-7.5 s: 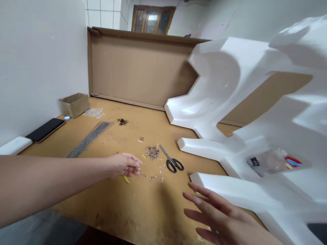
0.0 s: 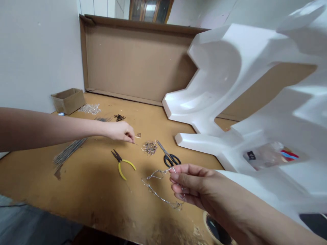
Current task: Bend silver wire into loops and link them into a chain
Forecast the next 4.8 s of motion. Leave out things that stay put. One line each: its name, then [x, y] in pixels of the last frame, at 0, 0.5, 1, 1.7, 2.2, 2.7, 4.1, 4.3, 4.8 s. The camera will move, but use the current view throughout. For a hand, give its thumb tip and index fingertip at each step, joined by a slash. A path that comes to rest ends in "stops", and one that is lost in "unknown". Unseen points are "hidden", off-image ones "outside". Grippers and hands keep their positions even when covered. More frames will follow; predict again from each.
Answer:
silver wire loop chain: [163, 188] [157, 181] [161, 185] [162, 186] [165, 186] [166, 185] [164, 182] [162, 183] [163, 185]
short thin gold-colored wire: [136, 144] [158, 162] [159, 163] [161, 164] [161, 166] [163, 160] [158, 166] stops
left hand: [130, 142]/[131, 145] [152, 155]/[153, 161] [152, 157]/[153, 159] [152, 159]/[154, 163] [151, 162]/[155, 166] [155, 165]/[153, 163] [156, 166]/[153, 164] [154, 163]/[155, 160] [156, 164]/[152, 163]
right hand: [167, 174]/[171, 172] [159, 170]/[167, 167] [165, 176]/[166, 168] [163, 170]/[168, 168] [164, 171]/[171, 167] [164, 170]/[170, 165] [164, 167]/[170, 164] [162, 168]/[169, 166] [159, 170]/[168, 170]

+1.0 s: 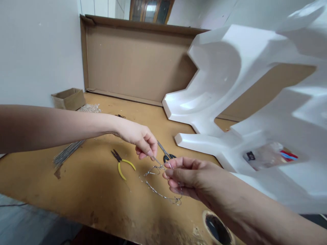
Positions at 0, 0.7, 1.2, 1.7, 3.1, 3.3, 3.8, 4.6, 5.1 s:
left hand: [152, 156]/[153, 158] [152, 159]/[154, 163] [151, 162]/[155, 165] [155, 164]/[153, 162] [156, 166]/[153, 164] [154, 162]/[155, 160] [156, 164]/[152, 162] [154, 160]/[151, 158] [154, 162]/[152, 158]
right hand: [165, 175]/[166, 168] [163, 169]/[168, 168] [164, 171]/[171, 167] [164, 169]/[170, 165] [164, 166]/[170, 164] [162, 167]/[169, 166] [159, 169]/[168, 170] [161, 166]/[165, 162] [161, 169]/[164, 164]

